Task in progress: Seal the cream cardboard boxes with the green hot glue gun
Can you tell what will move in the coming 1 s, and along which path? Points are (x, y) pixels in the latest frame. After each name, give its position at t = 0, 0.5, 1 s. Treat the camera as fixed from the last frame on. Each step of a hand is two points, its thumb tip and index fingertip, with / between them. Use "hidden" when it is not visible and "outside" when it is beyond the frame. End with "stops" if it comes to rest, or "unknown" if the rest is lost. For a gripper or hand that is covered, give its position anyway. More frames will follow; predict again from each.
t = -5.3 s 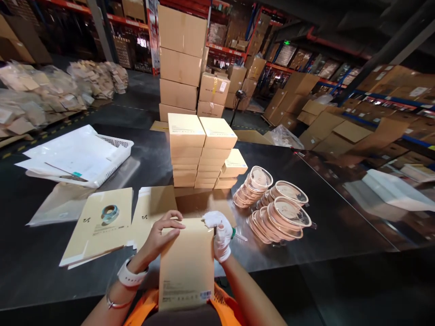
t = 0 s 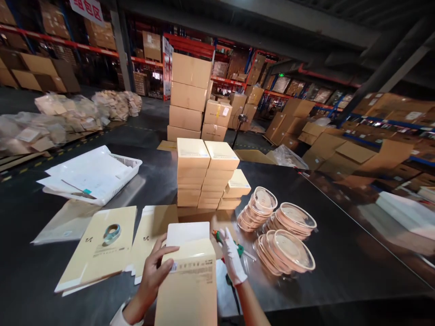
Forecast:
cream cardboard box: (188, 285) (184, 305) (185, 309)
left hand: (169, 255)/(175, 248) (173, 263)/(171, 250) (181, 272)/(188, 268)

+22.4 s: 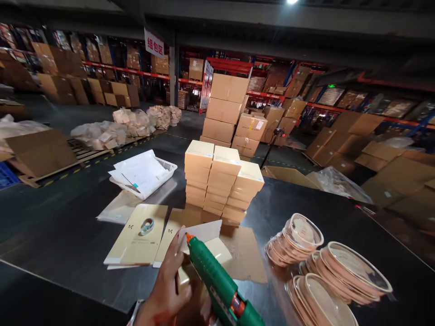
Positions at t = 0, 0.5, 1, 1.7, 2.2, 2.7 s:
green hot glue gun: hidden hidden (244, 260) (253, 264) stops
cream cardboard box: (200, 267) (199, 275) (203, 277) (206, 305) (205, 308) (207, 315)
left hand: (185, 276)/(193, 254) (183, 274)/(186, 258) (182, 265)/(188, 248) (199, 268)/(201, 265) (201, 264)/(200, 264) (205, 267)/(204, 266)

